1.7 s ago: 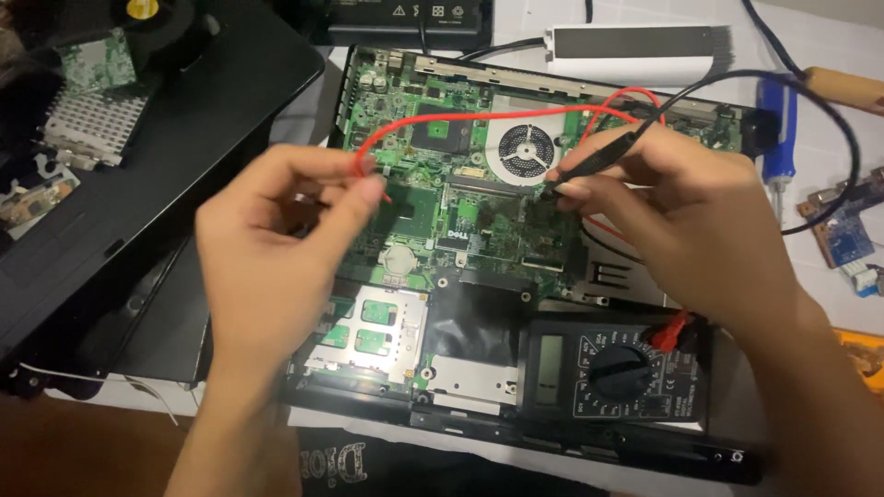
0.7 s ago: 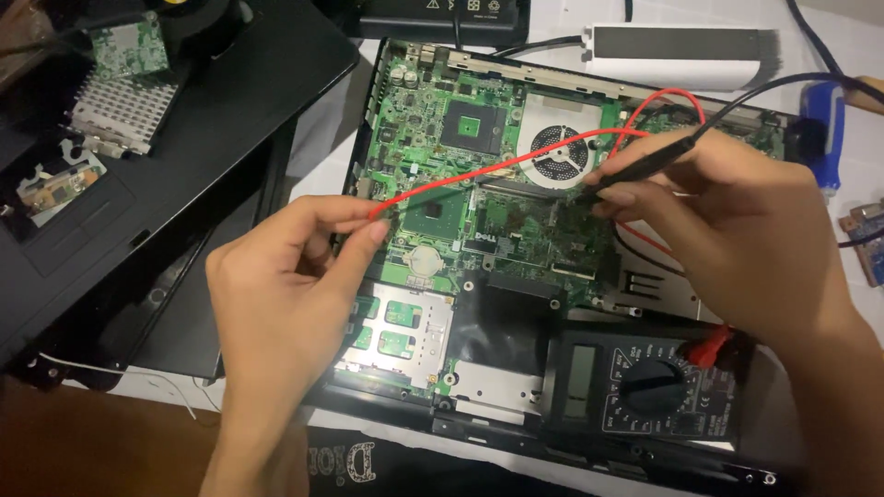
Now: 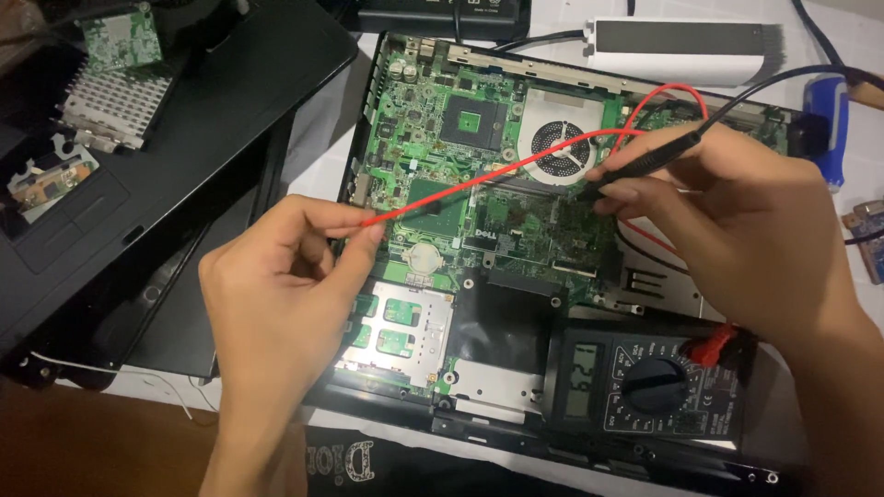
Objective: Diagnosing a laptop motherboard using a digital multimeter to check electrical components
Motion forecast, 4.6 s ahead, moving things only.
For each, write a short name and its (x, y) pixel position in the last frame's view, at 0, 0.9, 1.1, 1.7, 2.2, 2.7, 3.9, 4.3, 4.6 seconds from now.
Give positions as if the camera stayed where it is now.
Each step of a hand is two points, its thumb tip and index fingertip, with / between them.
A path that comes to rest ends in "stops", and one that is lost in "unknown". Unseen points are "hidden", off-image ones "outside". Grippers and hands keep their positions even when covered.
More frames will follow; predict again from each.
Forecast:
red multimeter test lead: (470, 184) (470, 189) (469, 187) (470, 188) (470, 186) (425, 182) (434, 161) (444, 173) (440, 171)
black multimeter probe: (649, 162) (650, 161) (650, 160) (651, 160) (651, 160) (643, 159) (629, 172) (650, 180) (653, 184)
left hand: (372, 224)/(366, 224) (369, 228)/(362, 230) (369, 227)/(362, 227) (370, 228)/(362, 230) (372, 228)/(362, 228) (319, 207)/(301, 205) (349, 179)/(347, 177) (375, 205)/(367, 187) (370, 208)/(367, 181)
right hand: (628, 187)/(616, 172) (625, 190)/(615, 173) (626, 188)/(616, 174) (626, 189)/(616, 171) (628, 185)/(615, 171) (632, 180)/(613, 175) (623, 196)/(609, 185) (636, 210)/(619, 198) (646, 206)/(626, 203)

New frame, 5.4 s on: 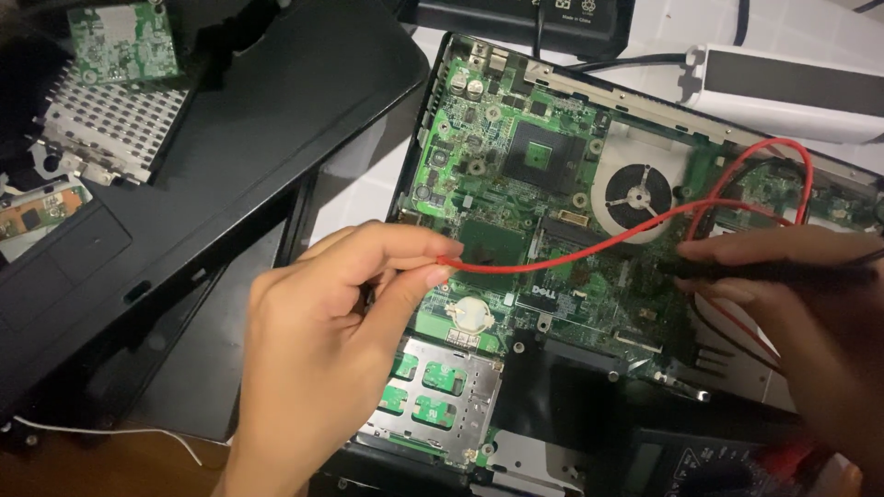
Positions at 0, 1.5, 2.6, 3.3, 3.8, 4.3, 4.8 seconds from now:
red multimeter test lead: (546, 265) (516, 172) (578, 217) (600, 224) (595, 221) (592, 219) (586, 210)
black multimeter probe: (767, 272) (744, 276) (846, 262) stops
left hand: (439, 268)/(449, 253) (497, 308)/(489, 283) (729, 365)/(667, 350) (737, 365)/(672, 355) (735, 359)/(669, 354) (728, 359)/(662, 347) (721, 355)/(662, 334)
right hand: (721, 274)/(708, 264) (693, 280)/(682, 256) (723, 374)/(726, 347) (778, 376)/(742, 370) (770, 381)/(740, 362) (759, 374)/(746, 345) (700, 380)/(717, 354)

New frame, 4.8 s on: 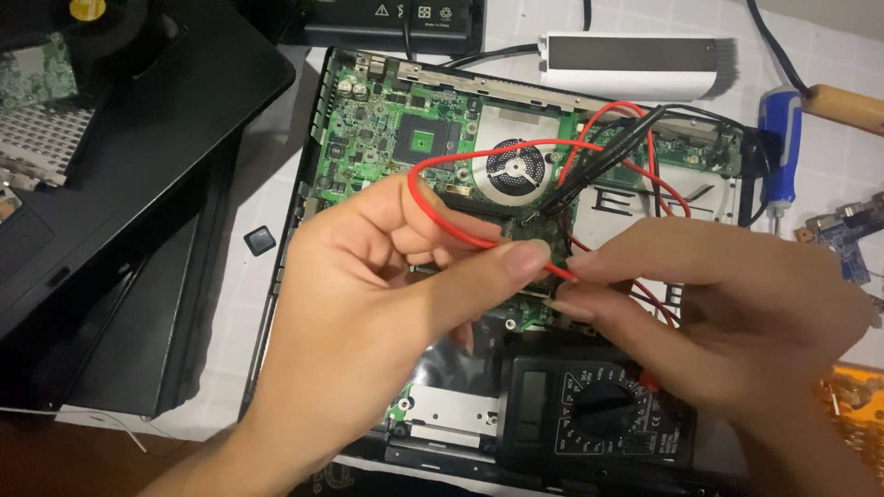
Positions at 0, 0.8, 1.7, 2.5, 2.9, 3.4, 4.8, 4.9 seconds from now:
red multimeter test lead: (434, 162) (439, 157) (435, 156) (433, 155) (435, 154) (382, 133) (386, 194) (388, 200)
black multimeter probe: (602, 163) (602, 163) (602, 163) (602, 163) (602, 163) (602, 163) (569, 191) (571, 194)
left hand: (530, 254)/(492, 248) (529, 256)/(493, 250) (524, 252)/(493, 245) (524, 251)/(489, 242) (524, 249)/(495, 239) (424, 253)/(378, 261) (326, 253)/(311, 241) (326, 253)/(313, 243)
right hand: (574, 306)/(581, 279) (567, 297)/(578, 277) (571, 295)/(598, 260) (590, 282)/(585, 263) (592, 282)/(585, 264) (734, 120)/(746, 105) (591, 192)/(606, 161) (588, 195)/(602, 167)

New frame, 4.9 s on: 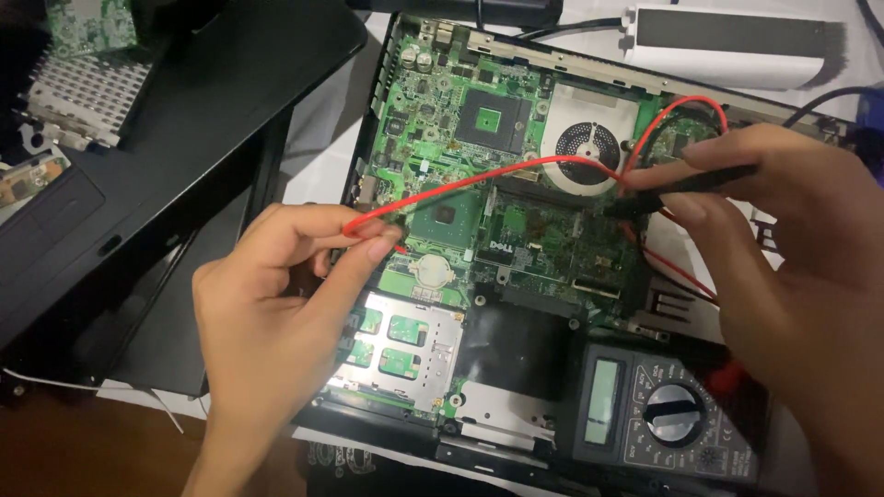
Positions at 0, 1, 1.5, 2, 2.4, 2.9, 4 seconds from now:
left hand: (386, 239)/(374, 227) (357, 228)/(365, 213) (361, 231)/(367, 214) (360, 228)/(367, 216) (361, 229)/(368, 217) (363, 230)/(370, 218) (356, 224)/(364, 216)
right hand: (679, 191)/(707, 159) (683, 193)/(707, 159) (683, 195)/(711, 160) (684, 192)/(707, 161) (687, 194)/(709, 161) (688, 192)/(708, 163) (685, 192)/(686, 168)

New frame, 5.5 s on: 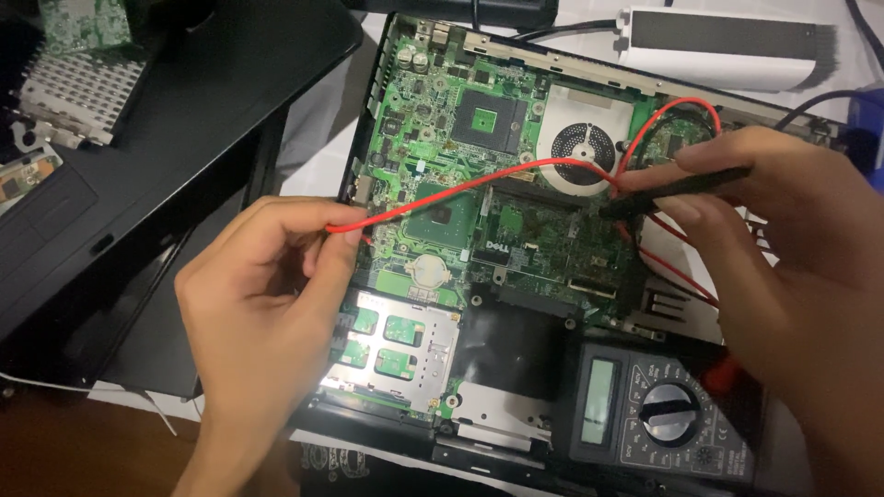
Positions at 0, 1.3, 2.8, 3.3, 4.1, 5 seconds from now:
right hand: (680, 192)/(697, 160) (682, 189)/(687, 159) (675, 190)/(686, 161) (673, 189)/(679, 165) (669, 191)/(676, 158) (666, 193)/(675, 159)

